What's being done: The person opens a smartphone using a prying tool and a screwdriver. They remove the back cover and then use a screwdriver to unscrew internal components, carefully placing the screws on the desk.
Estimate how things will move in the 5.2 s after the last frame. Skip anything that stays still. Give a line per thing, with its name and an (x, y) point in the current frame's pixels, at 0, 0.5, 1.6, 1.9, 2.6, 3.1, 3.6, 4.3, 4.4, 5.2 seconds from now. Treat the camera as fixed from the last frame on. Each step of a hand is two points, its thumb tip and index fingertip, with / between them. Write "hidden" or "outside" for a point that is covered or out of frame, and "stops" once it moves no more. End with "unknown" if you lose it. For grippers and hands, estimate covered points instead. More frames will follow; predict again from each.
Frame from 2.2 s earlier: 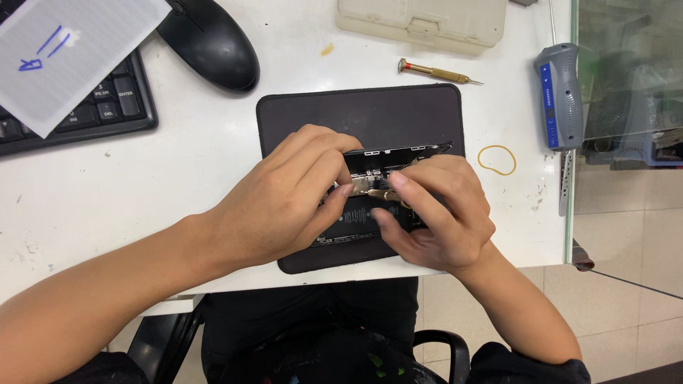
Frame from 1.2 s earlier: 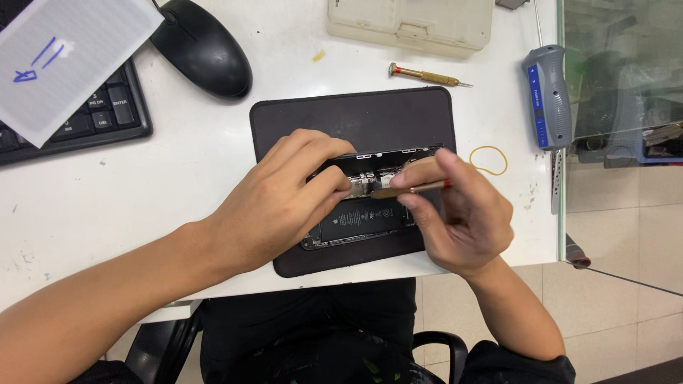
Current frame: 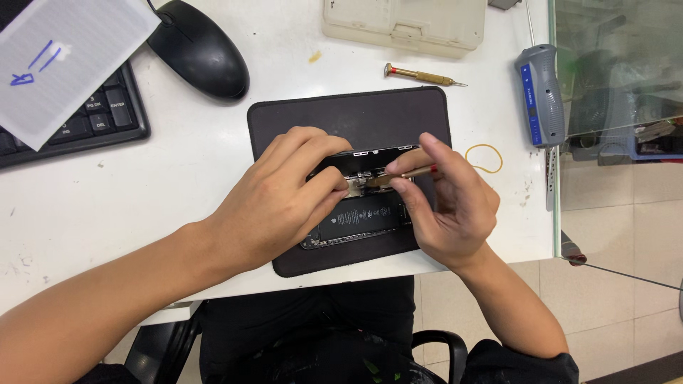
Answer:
gold precision screwdriver with red band: (399, 176) (397, 172) (386, 183) (413, 170) (398, 177) (383, 185) (382, 186) (364, 190) (365, 191) (376, 194)
right hand: (395, 176)/(426, 132) (396, 178)/(432, 121) (382, 184)/(408, 140) (408, 173)/(447, 119) (394, 176)/(430, 127) (375, 186)/(397, 148) (371, 188)/(391, 154) (357, 201)/(362, 177) (364, 195)/(359, 178) (364, 198)/(381, 163)

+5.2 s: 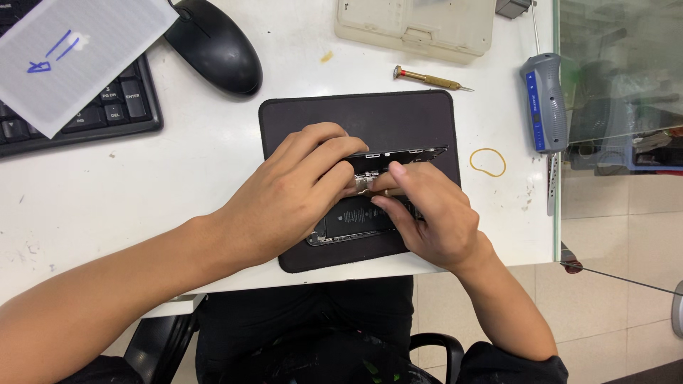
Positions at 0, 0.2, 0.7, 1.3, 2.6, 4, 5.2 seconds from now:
gold precision screwdriver with red band: (386, 192) (425, 185) (412, 176) (369, 179) (357, 183) (411, 172) hidden
left hand: (355, 194)/(349, 181) (355, 203)/(345, 189) (357, 201)/(347, 188) (349, 185)/(356, 158) (346, 181)/(357, 151) (348, 195)/(336, 184) (343, 182)/(350, 161)
right hand: (373, 196)/(394, 161) (409, 192)/(472, 140) (401, 181)/(456, 130) (356, 181)/(378, 147) (358, 183)/(357, 157) (403, 177)/(465, 128) (344, 201)/(354, 177)

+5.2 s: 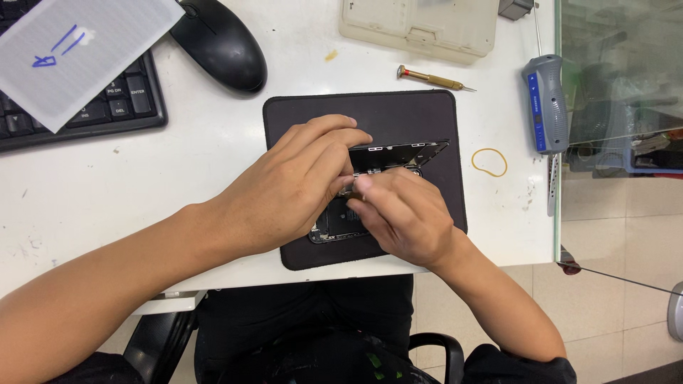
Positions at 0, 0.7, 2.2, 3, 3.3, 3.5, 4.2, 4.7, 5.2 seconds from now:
gold precision screwdriver with red band: hidden hidden (418, 185) (375, 188) (372, 188) (369, 189) (360, 191) (383, 182) (419, 163)
left hand: (348, 178)/(356, 157) (340, 174)/(348, 167) (350, 187)/(341, 179) (351, 186)/(340, 180) (352, 185)/(342, 180) (347, 183)/(343, 176) (349, 184)/(351, 169) (350, 187)/(344, 177) (350, 197)/(343, 183)
right hand: (349, 198)/(361, 173) (342, 200)/(331, 188) (403, 191)/(457, 145) (363, 192)/(378, 158) (357, 193)/(371, 163) (348, 195)/(348, 180) (348, 196)/(357, 162) (369, 190)/(398, 143) (407, 167)/(465, 109)

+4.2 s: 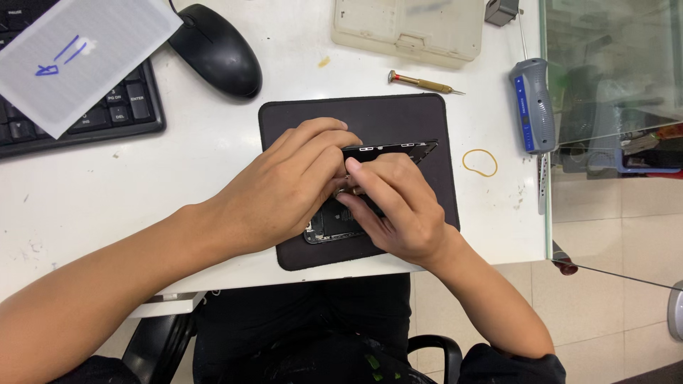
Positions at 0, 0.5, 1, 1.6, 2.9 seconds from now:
gold precision screwdriver with red band: (354, 190) (376, 181) (410, 162) (405, 161) (386, 210)
left hand: (344, 184)/(346, 169) (344, 187)/(339, 177) (346, 196)/(338, 183) (346, 198)/(334, 188) (352, 188)/(344, 178)
right hand: (343, 196)/(350, 162) (364, 189)/(388, 143) (399, 167)/(453, 110) (395, 165)/(446, 109) (383, 212)/(402, 180)

